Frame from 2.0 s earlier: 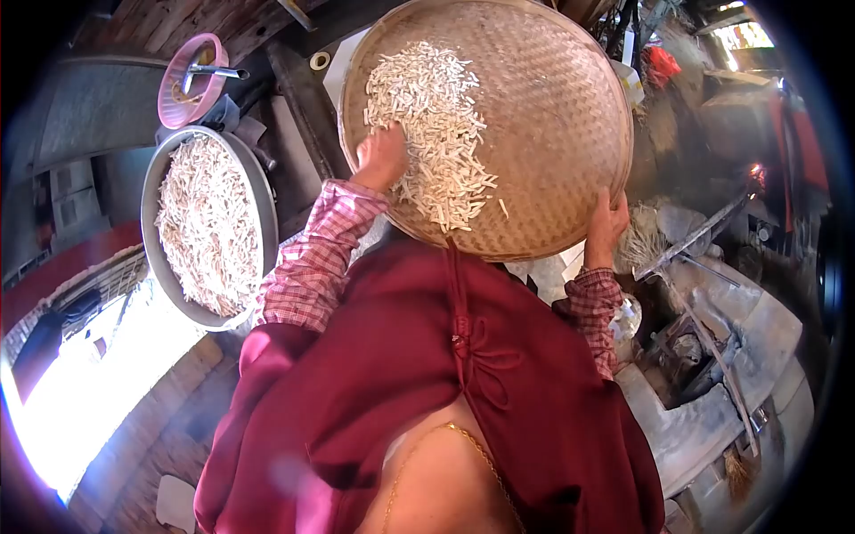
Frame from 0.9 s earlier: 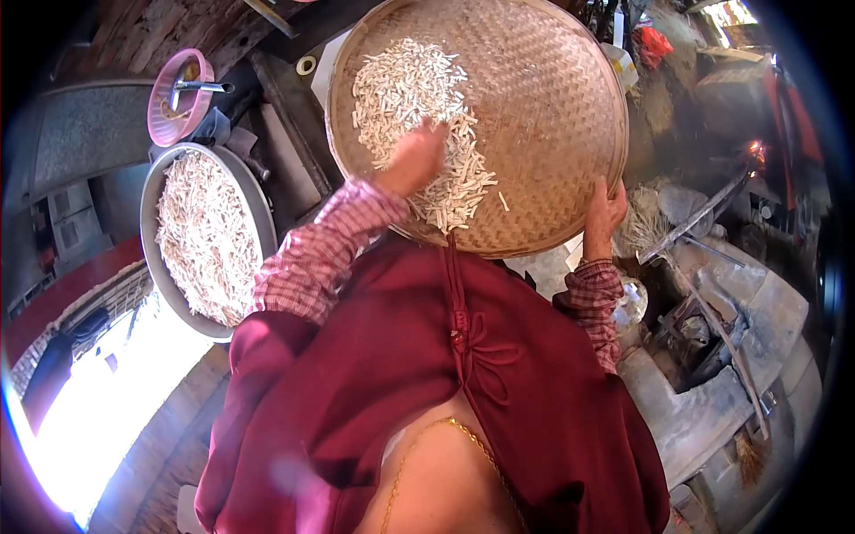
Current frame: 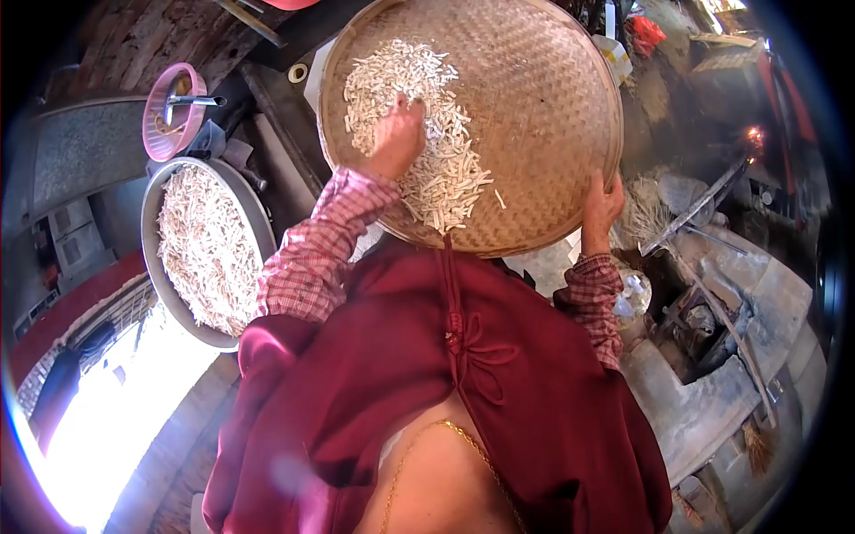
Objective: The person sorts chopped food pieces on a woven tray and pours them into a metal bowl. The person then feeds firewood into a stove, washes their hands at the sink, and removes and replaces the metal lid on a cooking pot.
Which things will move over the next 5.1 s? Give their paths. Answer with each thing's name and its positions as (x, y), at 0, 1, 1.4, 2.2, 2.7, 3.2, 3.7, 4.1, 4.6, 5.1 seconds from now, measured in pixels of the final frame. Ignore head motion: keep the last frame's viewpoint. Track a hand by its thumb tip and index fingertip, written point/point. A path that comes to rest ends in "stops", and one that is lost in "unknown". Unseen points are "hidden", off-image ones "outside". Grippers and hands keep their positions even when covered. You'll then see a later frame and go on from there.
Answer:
left hand: (414, 121)/(419, 111) (455, 157)/(462, 150) (474, 126)/(476, 117) (462, 144)/(465, 141) (450, 185)/(451, 183) (281, 82)/(286, 76) (401, 177)/(397, 121) (496, 209)/(507, 165) (437, 232)/(468, 208) (418, 227)/(467, 209)

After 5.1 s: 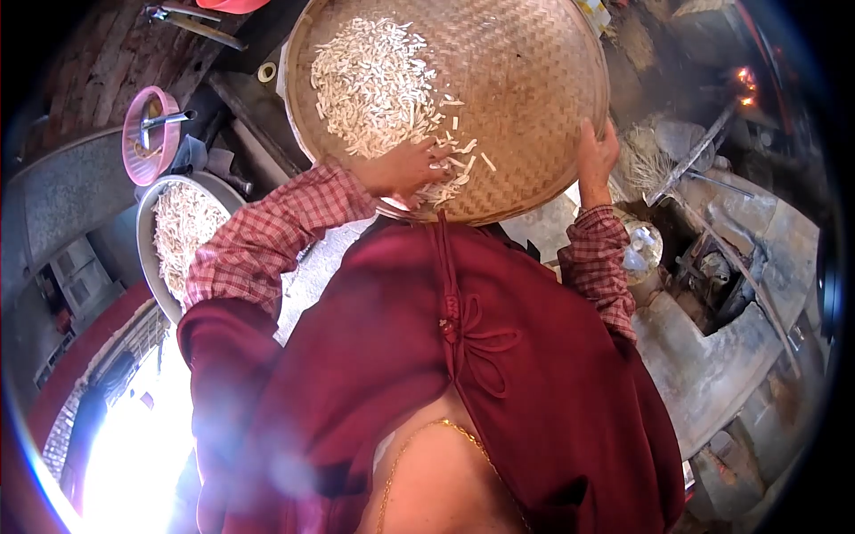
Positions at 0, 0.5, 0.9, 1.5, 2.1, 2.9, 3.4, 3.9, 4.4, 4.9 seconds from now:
round woven bamboo tray: (448, 92) (447, 92) (447, 88) (446, 87) (448, 75) (443, 86) stops
pile of chopped white food pieces: (382, 97) (382, 99) (381, 100) (397, 107) (405, 100) (389, 109) stops
handful of chopped white food pieces: hidden hidden (456, 180) (338, 134) (192, 273) hidden hidden hidden hidden hidden
handful of chopped white food pieces: hidden hidden hidden hidden hidden hidden hidden (427, 165) (360, 134) (186, 266)
left hand: (408, 203)/(455, 177) (427, 188)/(459, 177) (441, 193)/(462, 185) (329, 110)/(326, 107) (178, 264)/(178, 262) (274, 150)/(265, 133) (414, 196)/(406, 156) (425, 191)/(439, 173) (362, 140)/(365, 119) (186, 264)/(181, 256)

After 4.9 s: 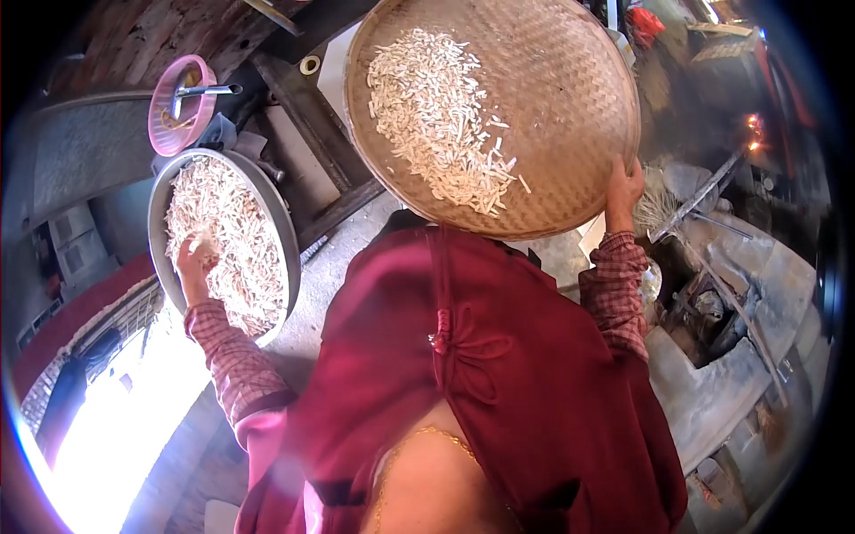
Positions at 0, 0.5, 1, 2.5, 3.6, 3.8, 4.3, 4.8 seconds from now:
pile of chopped white food pieces: (436, 117) (438, 115) (450, 106) (447, 103) (426, 110) (425, 107) (430, 115) (427, 114)
handful of chopped white food pieces: hidden hidden hidden hidden (503, 194) (500, 187) (379, 114) hidden
left hand: (204, 243)/(199, 234) (459, 134)/(446, 120) (513, 162)/(517, 157) (503, 178)/(514, 170) (486, 205)/(491, 194) (494, 198)/(500, 191) (389, 126)/(386, 104) (204, 209)/(178, 203)

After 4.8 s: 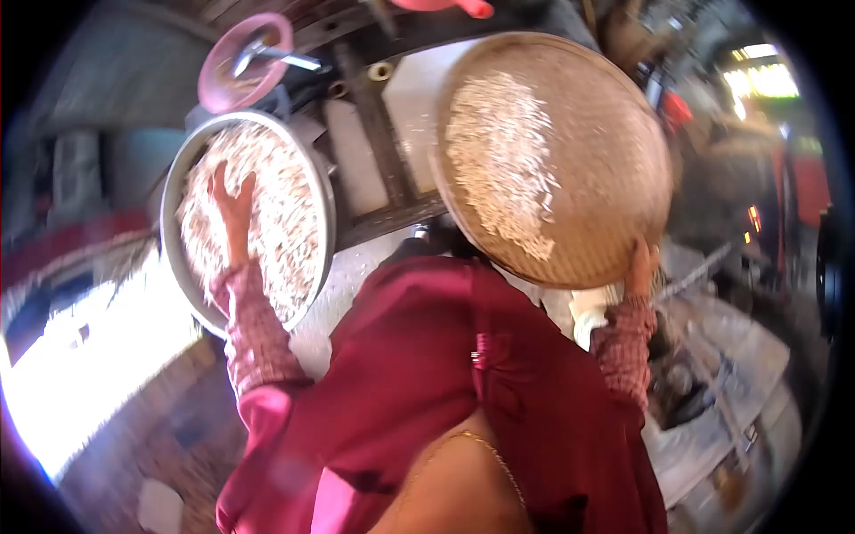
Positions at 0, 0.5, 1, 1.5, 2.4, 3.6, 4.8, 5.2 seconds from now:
round woven bamboo tray: (554, 160) (566, 177) (617, 336) (601, 435) outside (581, 521) outside outside
pile of chopped white food pieces: (500, 158) (501, 154) (542, 245) (615, 299) (539, 499) (548, 459) stops
left hand: (252, 177)/(225, 161) (458, 174)/(448, 152) (523, 306)/(539, 265) (631, 372)/(651, 359) (535, 493)/(534, 494) (611, 461)/(606, 461) (635, 508)/(640, 503) (691, 500)/(700, 489)
right hand: (641, 237)/(639, 231) (652, 262)/(653, 260) (631, 422)/(632, 414) (532, 479)/(532, 471) outside outside outside outside

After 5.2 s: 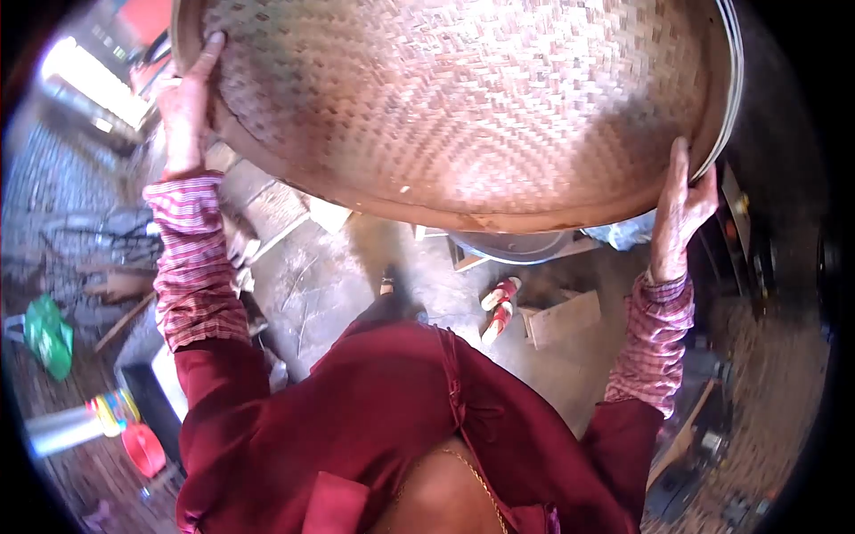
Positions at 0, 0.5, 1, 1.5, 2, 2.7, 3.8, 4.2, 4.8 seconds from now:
round woven bamboo tray: (454, 87) (285, 265) (306, 322) (306, 315) (292, 279) (217, 321) (384, 279) (346, 266) (373, 206)
left hand: (219, 40)/(212, 40) (224, 276)/(218, 258) (253, 325)/(243, 309) (252, 319)/(238, 299) (240, 303)/(230, 282) (192, 386)/(180, 373) (263, 409)/(251, 403) (264, 394)/(253, 385) (289, 421)/(287, 425)
right hand: (680, 144)/(685, 134) (444, 276)/(432, 287) (386, 298)/(365, 309) (377, 323)/(360, 340) (359, 281)/(359, 269) (271, 275)/(266, 279) (357, 243)/(368, 239) (325, 221)/(327, 229) (344, 142)/(349, 152)

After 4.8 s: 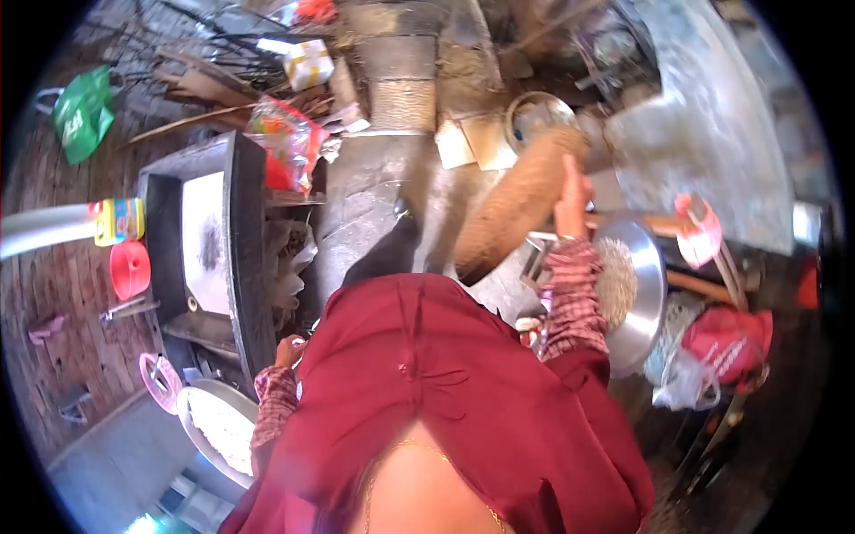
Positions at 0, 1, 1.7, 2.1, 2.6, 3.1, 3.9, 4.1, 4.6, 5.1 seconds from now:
round woven bamboo tray: (521, 203) (560, 156) (544, 128) (556, 121) stops
left hand: (307, 340)/(301, 340) (322, 162)/(314, 168) (341, 126)/(333, 135) (298, 102)/(293, 104) (290, 73)/(287, 73) (330, 24)/(321, 33) outside outside outside outside
right hand: (570, 158)/(564, 167) (584, 91)/(581, 103) (507, 77)/(505, 82) (439, 79)/(440, 86) (384, 36)/(388, 43) (426, 1)/(427, 8) outside outside outside outside

